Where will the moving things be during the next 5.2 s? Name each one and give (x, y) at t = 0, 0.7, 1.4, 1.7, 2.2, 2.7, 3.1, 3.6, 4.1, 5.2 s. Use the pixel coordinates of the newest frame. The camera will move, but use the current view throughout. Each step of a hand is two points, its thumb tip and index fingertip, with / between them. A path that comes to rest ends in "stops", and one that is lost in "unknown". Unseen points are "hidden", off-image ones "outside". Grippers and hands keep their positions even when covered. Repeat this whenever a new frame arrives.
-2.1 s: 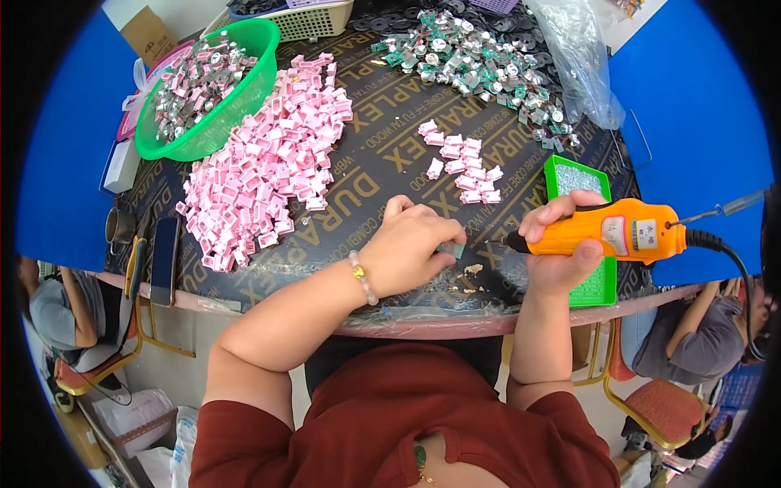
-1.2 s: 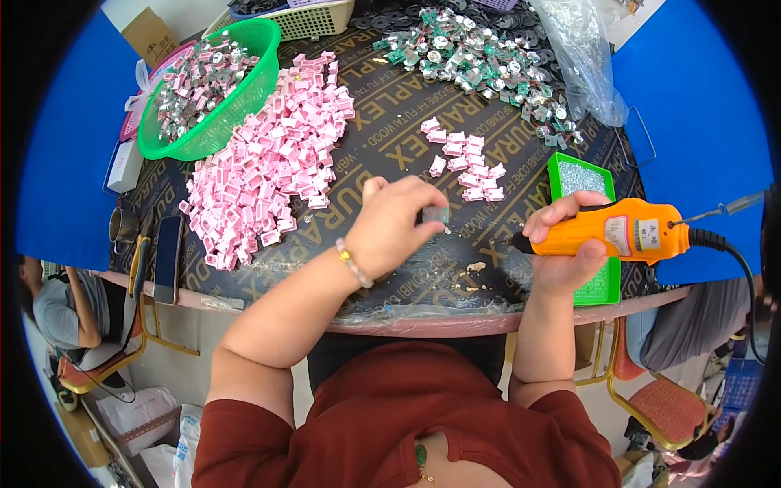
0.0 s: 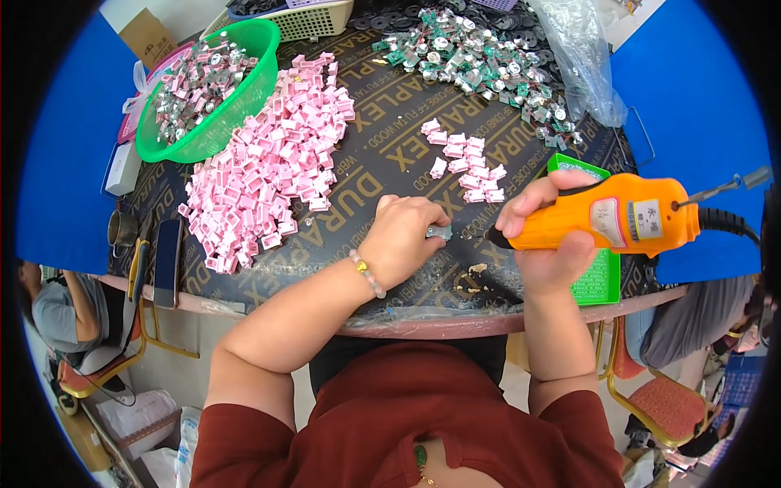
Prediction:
orange electric screwdriver: (600, 216) (564, 193) (552, 189) (550, 178) (667, 220) (663, 229) (678, 256) (567, 212) (549, 216) (629, 263)
green circuit board with wired silver speaker: (439, 232) (446, 232) (445, 233) (447, 232) (453, 236) (449, 236) (454, 240) (454, 244) hidden (382, 201)
left hand: (442, 243)/(443, 227) (438, 241)/(443, 227) (437, 243)/(440, 228) (441, 243)/(440, 229) (447, 245)/(454, 228) (444, 244)/(448, 230) (448, 247)/(453, 235) (453, 251)/(451, 237) (452, 250)/(448, 238) (376, 194)/(373, 189)
right hand: (587, 243)/(556, 168) (530, 211)/(519, 157) (514, 212)/(499, 165) (509, 202)/(487, 163) (654, 214)/(646, 195) (652, 217)/(648, 205) (675, 262)/(662, 210) (543, 240)/(516, 181) (508, 242)/(490, 196) (631, 288)/(607, 215)

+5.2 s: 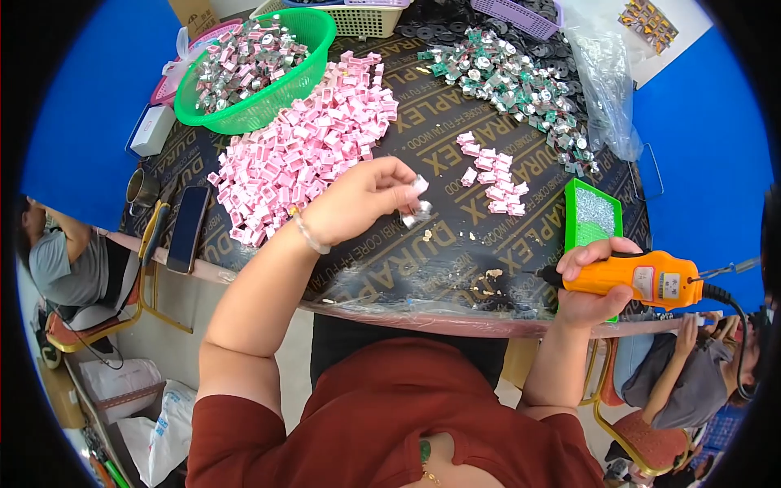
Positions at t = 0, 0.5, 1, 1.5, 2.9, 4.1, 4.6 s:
orange electric screwdriver: (632, 277) (681, 247) stops
green circuit board with wired silver speaker: (417, 198) (446, 142) (439, 147) (431, 147) (435, 148) hidden hidden
small pink plastic housing: (419, 185) (438, 120) (433, 127) (431, 122) (435, 124) hidden hidden
green circuit board with wired silver speaker: (415, 218) (491, 175) (480, 170) (471, 172) (481, 169) (499, 206) (453, 180)
left hand: (414, 190)/(411, 186) (434, 122)/(449, 126) (426, 126)/(442, 131) (425, 123)/(436, 128) (427, 124)/(446, 125) (488, 205)/(489, 188) (448, 188)/(447, 176)
right hand: (632, 297)/(616, 233) (636, 312)/(695, 296) (480, 173)/(476, 160) (472, 182)/(472, 160) (469, 182)/(492, 137) (485, 219)/(500, 174) (510, 207)/(510, 198)

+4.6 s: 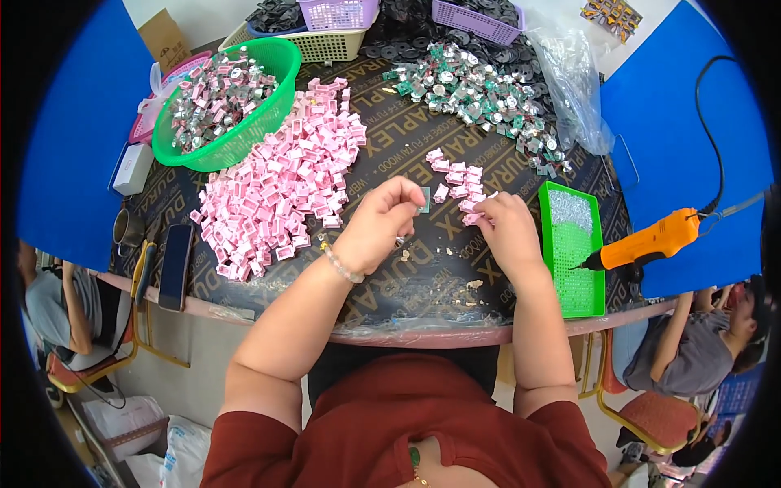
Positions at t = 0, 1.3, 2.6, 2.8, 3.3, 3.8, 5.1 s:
orange electric screwdriver: (647, 240) (632, 276) (639, 241) (637, 238) (632, 274) hidden (556, 238)
green circuit board with wired silver speaker: (422, 200) (444, 252) (450, 263) (450, 263) (451, 264) stops
left hand: (418, 208)/(416, 197) (437, 260)/(445, 249) (448, 272)/(452, 259) stops
right hand: (482, 218)/(481, 210) (623, 304)/(624, 233) (629, 228)/(627, 221) (628, 226)/(625, 218) (632, 286)/(615, 233) unknown

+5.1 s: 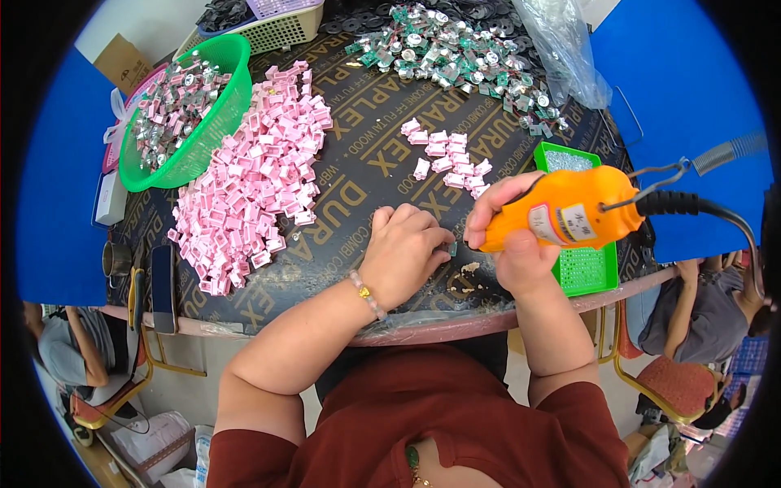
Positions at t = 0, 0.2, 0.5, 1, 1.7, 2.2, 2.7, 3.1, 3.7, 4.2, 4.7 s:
orange electric screwdriver: (561, 212) (556, 204) (600, 208) (651, 196) (617, 240) (562, 217) (556, 228) (569, 225) (586, 237) (568, 223) (545, 224)
right hand: (521, 237)/(504, 190) (508, 231)/(493, 190) (575, 236)/(538, 172) (635, 183)/(630, 172) (600, 263)/(571, 195) (528, 245)/(500, 190) (523, 259)/(496, 199) (548, 258)/(513, 198) (584, 273)/(540, 201) (548, 252)/(517, 196) (512, 248)/(499, 201)

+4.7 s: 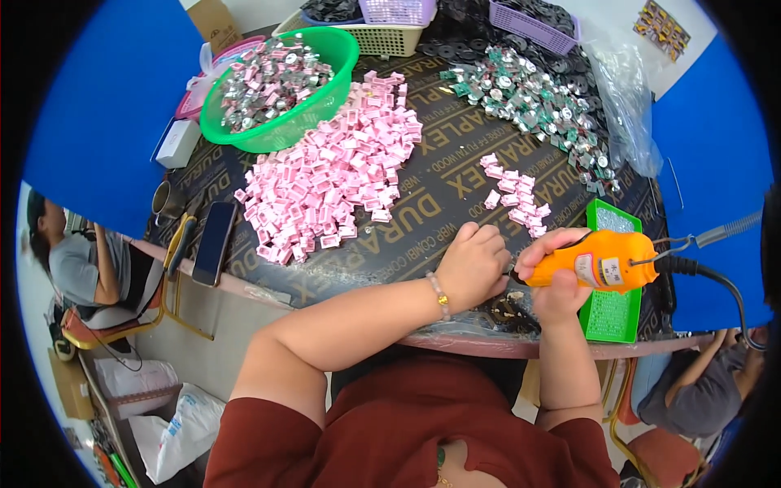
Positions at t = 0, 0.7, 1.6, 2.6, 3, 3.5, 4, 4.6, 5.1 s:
orange electric screwdriver: (591, 262) (661, 312) (667, 324) (685, 254) (682, 255) (691, 281) (650, 275) (604, 231) (601, 231)
green circuit board with wired silver speaker: hidden hidden (436, 220) (501, 213) (485, 191) (498, 198) (486, 252) stops
left hand: (503, 281)/(502, 266) (477, 124)/(482, 110) (425, 204)/(422, 198) (494, 211)/(499, 207) (487, 198)/(483, 187) (492, 205)/(488, 197) (482, 259)/(485, 247) (485, 264)/(488, 249) (485, 264)/(489, 250)
right hand: (564, 275)/(557, 239) (660, 330)/(652, 277) (665, 341)/(661, 294) (675, 242)/(672, 234) (672, 243)/(670, 235) (690, 278)/(686, 253) (640, 292)/(625, 236) (581, 241)/(572, 197) (580, 241)/(565, 199)

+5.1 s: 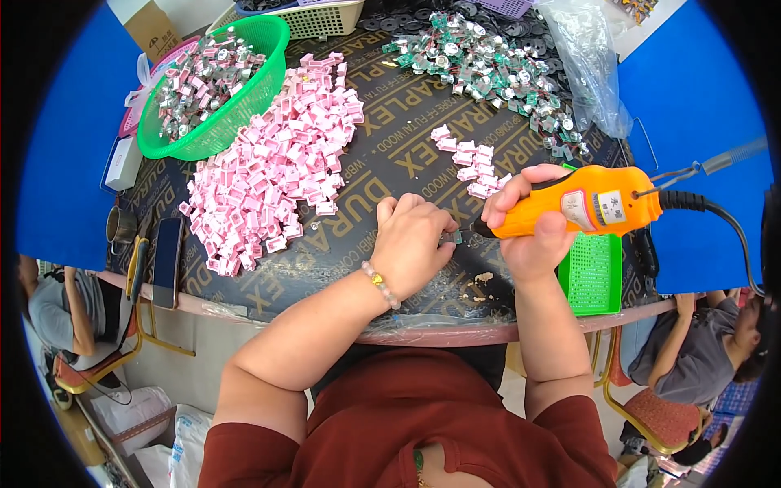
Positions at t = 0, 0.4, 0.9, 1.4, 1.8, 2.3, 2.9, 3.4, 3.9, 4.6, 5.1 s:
orange electric screwdriver: (576, 204) (594, 234) (591, 223) (579, 206) (583, 210) (597, 236) (598, 229) (600, 231) (593, 222) (583, 210) (578, 206)
right hand: (552, 218)/(530, 169) (596, 257)/(563, 186) (590, 246)/(556, 185) (569, 227)/(535, 172) (573, 227)/(545, 174) (607, 265)/(568, 194) (601, 254)/(565, 188) (608, 257)/(569, 193) (582, 246)/(549, 183) (565, 230)/(538, 175) (554, 226)/(525, 176)

